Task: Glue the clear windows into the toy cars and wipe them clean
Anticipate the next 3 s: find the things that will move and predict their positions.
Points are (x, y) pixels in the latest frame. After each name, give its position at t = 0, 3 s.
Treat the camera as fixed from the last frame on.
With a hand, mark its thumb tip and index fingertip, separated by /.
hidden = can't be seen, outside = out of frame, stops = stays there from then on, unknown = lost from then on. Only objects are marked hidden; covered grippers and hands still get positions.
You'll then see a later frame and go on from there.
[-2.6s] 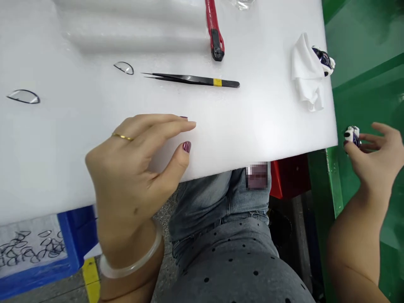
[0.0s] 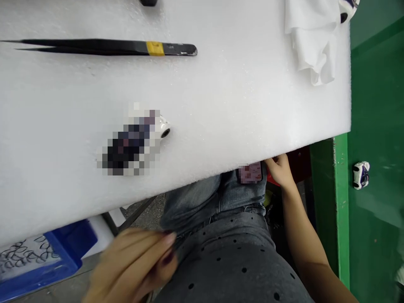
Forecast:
right hand: (262, 154)/(264, 156) (249, 168)/(260, 140)

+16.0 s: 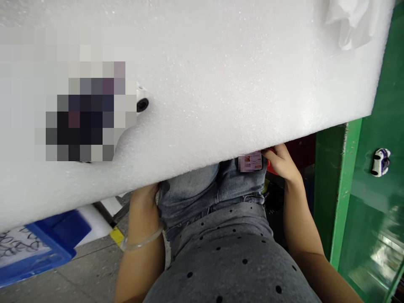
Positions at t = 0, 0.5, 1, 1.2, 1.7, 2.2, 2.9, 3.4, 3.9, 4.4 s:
white and navy toy car: (381, 162) (381, 162) (381, 162) (381, 162) (376, 183) outside (263, 62) (261, 67) stops
right hand: (264, 152)/(262, 147) (251, 148)/(257, 126) (263, 153)/(261, 143) (263, 158)/(260, 143) (370, 186)/(383, 176) outside (281, 87)/(270, 26) (244, 158)/(265, 138) (237, 154)/(262, 132) (263, 156)/(261, 142)

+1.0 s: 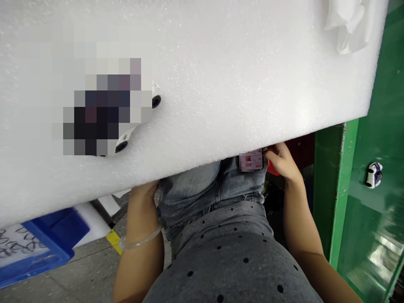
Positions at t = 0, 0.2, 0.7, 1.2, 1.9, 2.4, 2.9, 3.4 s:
white and navy toy car: (374, 175) (374, 175) (372, 182) outside (267, 64) (265, 69) stops
right hand: (263, 153)/(261, 143) (264, 157)/(261, 143) (366, 185)/(379, 175) (400, 172)/outside (286, 87)/(277, 31) (245, 157)/(265, 138) (239, 154)/(263, 132) (264, 155)/(262, 141)

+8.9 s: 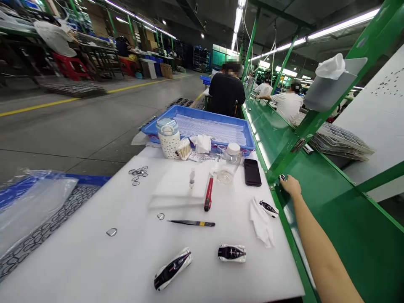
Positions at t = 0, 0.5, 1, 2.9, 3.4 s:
white and navy toy car: (173, 268) (173, 268) (181, 283) (205, 269) (204, 270)
white and navy toy car: (283, 179) (288, 190) (240, 207) (214, 210) (214, 210)
clear glue syringe: (192, 181) (192, 181) (192, 181) hidden (181, 243)
right hand: (282, 180)/(286, 176) (288, 194)/(286, 183) (235, 202)/(229, 192) unknown

